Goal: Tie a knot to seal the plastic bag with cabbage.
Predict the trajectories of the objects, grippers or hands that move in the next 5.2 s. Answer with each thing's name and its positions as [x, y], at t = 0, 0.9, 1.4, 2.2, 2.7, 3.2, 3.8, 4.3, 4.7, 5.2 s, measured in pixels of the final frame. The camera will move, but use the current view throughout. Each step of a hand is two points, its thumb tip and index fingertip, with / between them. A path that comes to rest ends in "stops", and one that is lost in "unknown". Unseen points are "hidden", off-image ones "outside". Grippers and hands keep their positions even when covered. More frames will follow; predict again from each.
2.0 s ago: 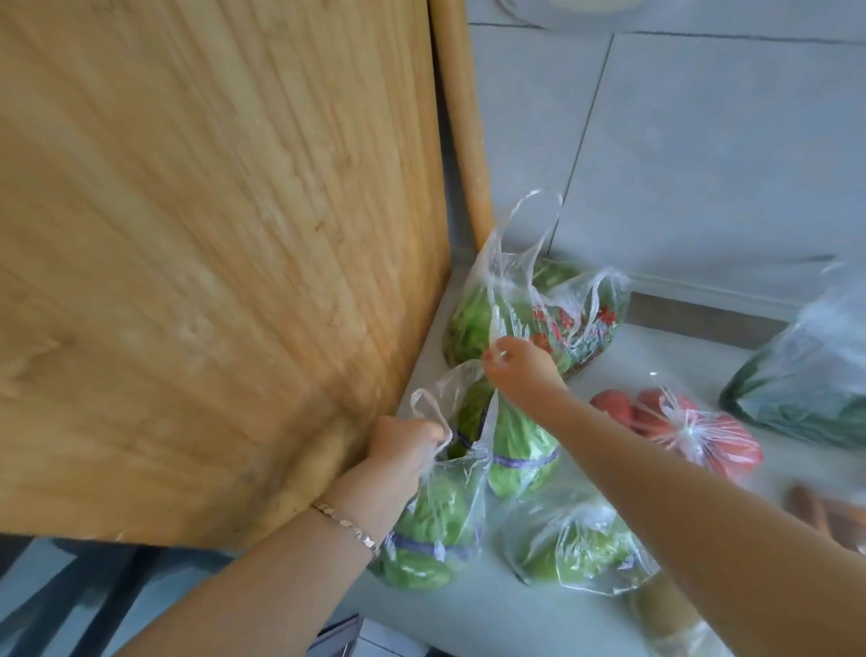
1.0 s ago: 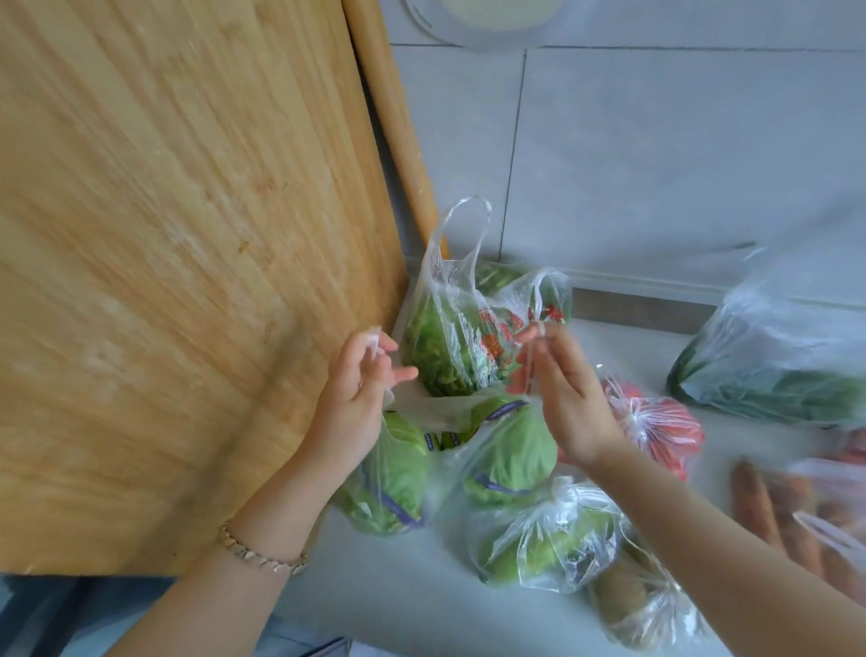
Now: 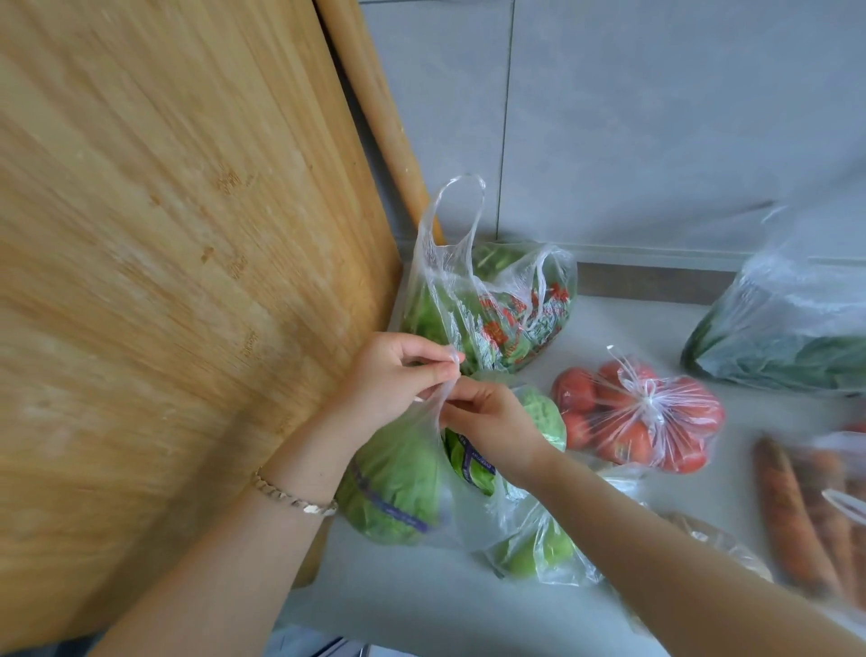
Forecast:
left hand: [456, 363]/[462, 352] [435, 378]/[456, 401] [448, 402]/[436, 424] [436, 378]/[422, 388] [433, 371]/[435, 389] [414, 371]/[425, 374] [439, 375]/[447, 371] [418, 373]/[416, 361] [475, 371]/[466, 368] [444, 391]/[447, 388]
right hand: [431, 415]/[411, 409] [456, 388]/[450, 404] [463, 415]/[446, 426] [481, 447]/[479, 458] [458, 364]/[455, 399] [475, 391]/[476, 424] [441, 372]/[430, 384] [444, 382]/[435, 387] [438, 403]/[454, 428] [448, 386]/[446, 406]

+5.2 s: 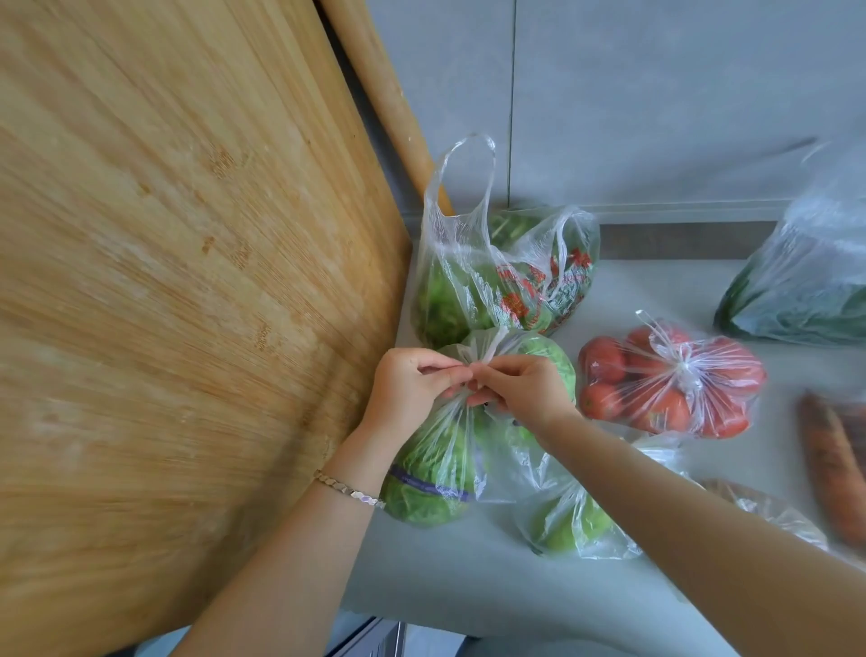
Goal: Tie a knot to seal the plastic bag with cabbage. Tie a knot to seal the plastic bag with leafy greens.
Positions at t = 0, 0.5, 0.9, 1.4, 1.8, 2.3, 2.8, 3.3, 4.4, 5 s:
red-printed plastic bag of leafy greens: [505, 272] [505, 272] [505, 272] [505, 272] [505, 272] [505, 272] [505, 272] [505, 272] [532, 248] [568, 258]
left hand: [469, 371]/[471, 367] [474, 375]/[476, 380] [474, 375]/[469, 386] [471, 380]/[472, 390] [470, 381]/[468, 388] [466, 381]/[476, 384] [472, 383]/[480, 386] [471, 387]/[478, 395] [419, 113]/[414, 144] [522, 160]/[524, 110]
right hand: [472, 365]/[472, 387] [470, 362]/[465, 379] [463, 378]/[461, 358] [469, 381]/[462, 378] [466, 386]/[485, 375] [474, 392]/[465, 386] [490, 405]/[489, 396] [492, 434]/[480, 418] [622, 139]/[607, 134] [657, 184]/[660, 176]

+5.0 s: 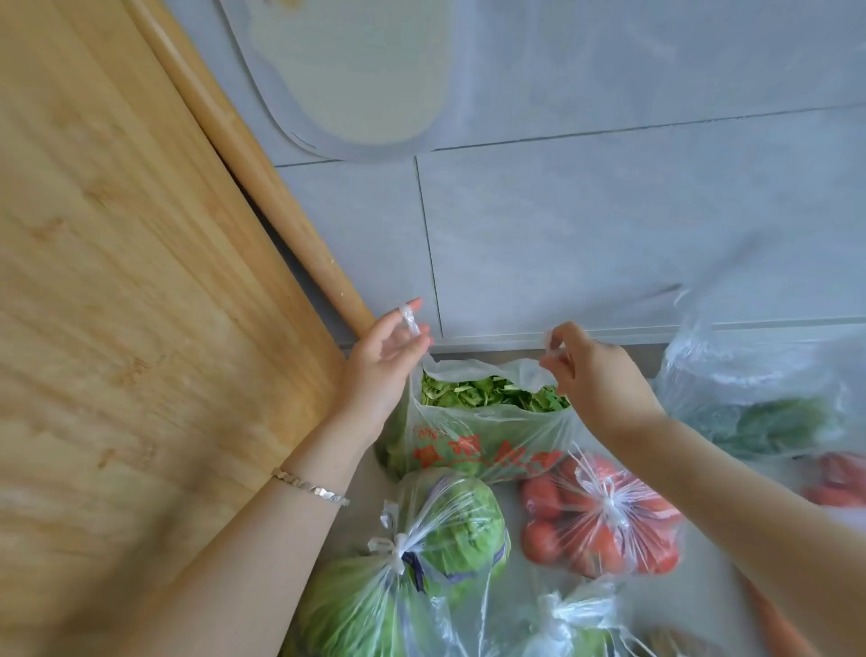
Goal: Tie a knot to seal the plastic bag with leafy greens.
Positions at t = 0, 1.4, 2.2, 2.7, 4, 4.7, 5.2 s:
left hand: [428, 336]/[425, 298] [470, 343]/[477, 335] [454, 341]/[449, 362] [439, 342]/[450, 363] [428, 387]/[415, 413] [414, 366]/[422, 372] [470, 346]/[478, 350]
right hand: [544, 352]/[547, 344] [469, 343]/[457, 344] [466, 385]/[448, 378] [466, 382]/[444, 362] [484, 396]/[491, 406] [533, 361]/[535, 370] [470, 386]/[462, 384]

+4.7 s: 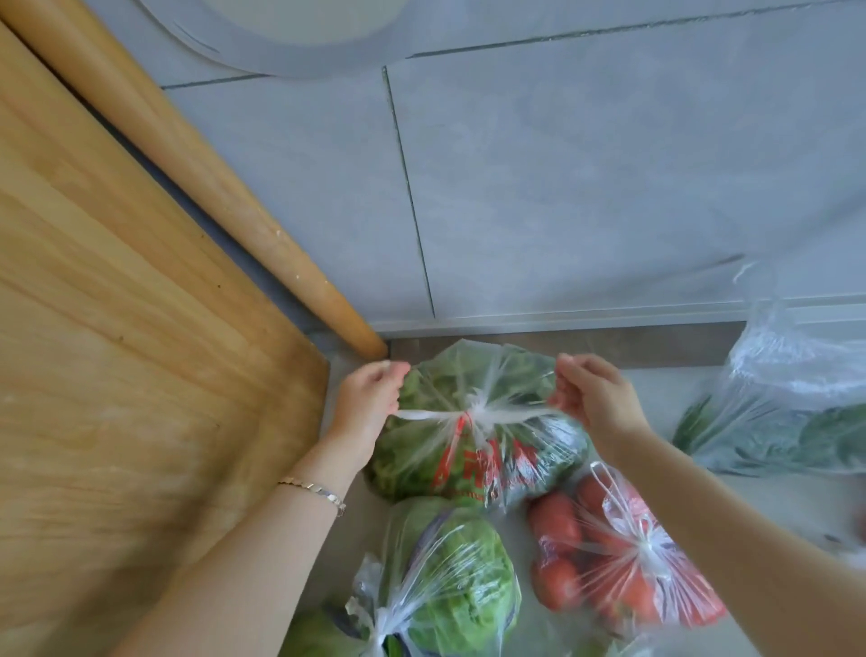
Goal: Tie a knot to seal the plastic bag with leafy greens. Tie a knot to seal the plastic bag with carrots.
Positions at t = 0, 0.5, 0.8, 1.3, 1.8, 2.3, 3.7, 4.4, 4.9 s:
red-printed plastic bag of leafy greens: [476, 427] [476, 432] [478, 432] [470, 429] [467, 425] [464, 425] [464, 421] [451, 421] [451, 421]
plastic bag of carrots: [833, 585] [833, 585] [833, 585] [833, 585] [833, 585] [833, 585] [833, 585] [833, 585] [789, 622]
left hand: [398, 367]/[409, 375] [472, 351]/[483, 358] [430, 338]/[447, 339] [485, 372]/[471, 370] [471, 402]/[469, 417] [455, 398]/[462, 427] [428, 401]/[439, 418] [693, 607]/[685, 627] outside
right hand: [553, 363]/[556, 378] [471, 401]/[461, 395] [478, 382]/[462, 393] [459, 390]/[454, 427] [463, 381]/[487, 372] [466, 412]/[457, 393] [474, 470]/[463, 457] [762, 622]/[728, 601] outside

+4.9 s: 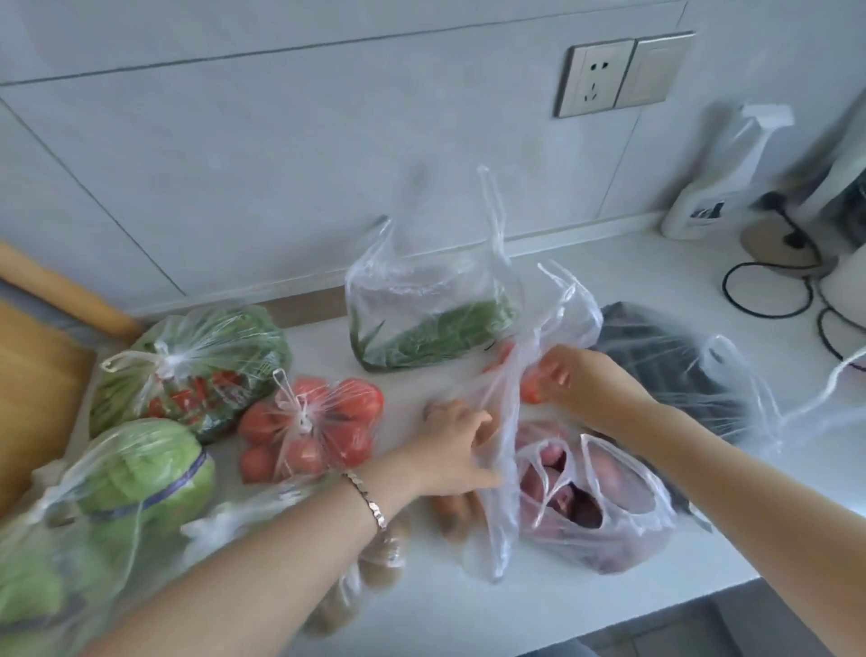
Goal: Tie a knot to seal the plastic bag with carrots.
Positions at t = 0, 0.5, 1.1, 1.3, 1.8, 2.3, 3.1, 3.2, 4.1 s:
plastic bag of carrots: [480, 474] [442, 469] [425, 444] [428, 455] [440, 463] [454, 464] [443, 486] [445, 489] [438, 473]
left hand: [504, 474]/[487, 430] [426, 459]/[423, 451] [357, 389]/[365, 407] [351, 398]/[363, 389] [372, 442]/[406, 390] [444, 425]/[461, 455] [460, 410]/[434, 411] [462, 410]/[467, 416] [432, 400]/[431, 422]
right hand: [539, 376]/[539, 369] [506, 343]/[512, 370] [494, 380]/[497, 405] [490, 380]/[491, 406] [487, 385]/[504, 394] [504, 382]/[496, 409] [453, 441]/[439, 447] [450, 430]/[445, 444] [465, 453]/[447, 431]

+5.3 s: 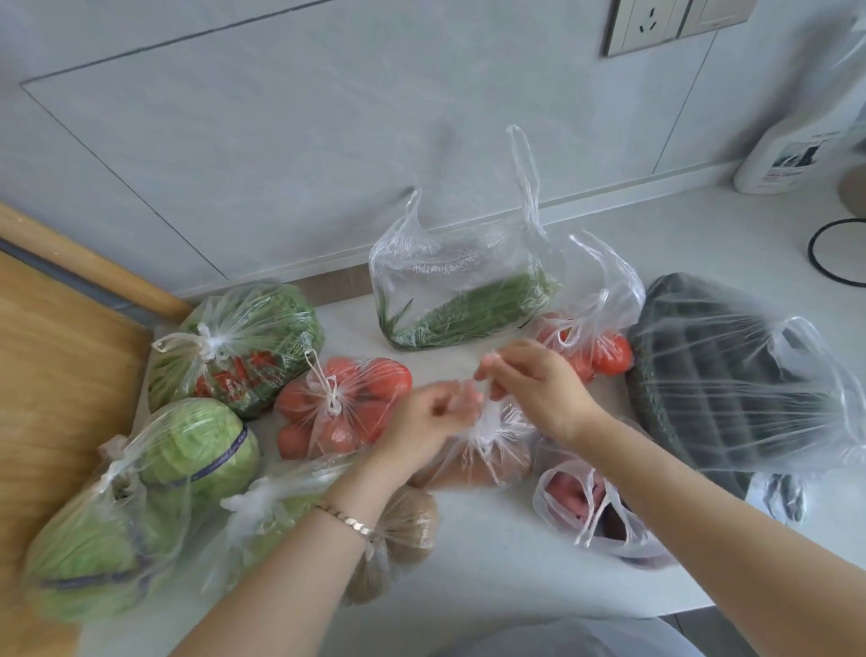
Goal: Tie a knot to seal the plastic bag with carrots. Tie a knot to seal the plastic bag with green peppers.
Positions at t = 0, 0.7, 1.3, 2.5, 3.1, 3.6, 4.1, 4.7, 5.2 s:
plastic bag of green peppers: [464, 290] [464, 290] [464, 290] [464, 290] [464, 290] [464, 290] [464, 290] [461, 289] [445, 350]
left hand: [481, 410]/[480, 410] [439, 385]/[441, 384] [476, 409]/[466, 388] [460, 429]/[458, 439] [453, 430]/[458, 432] [452, 429]/[452, 439] [429, 360]/[432, 369] [415, 239]/[411, 253] [391, 294]/[404, 255]
right hand: [481, 357]/[479, 388] [469, 409]/[464, 432] [461, 420]/[467, 444] [463, 436]/[456, 434] [467, 445]/[453, 437] [477, 464]/[482, 464] [471, 359]/[474, 364] [507, 205]/[490, 236] [482, 260]/[462, 274]

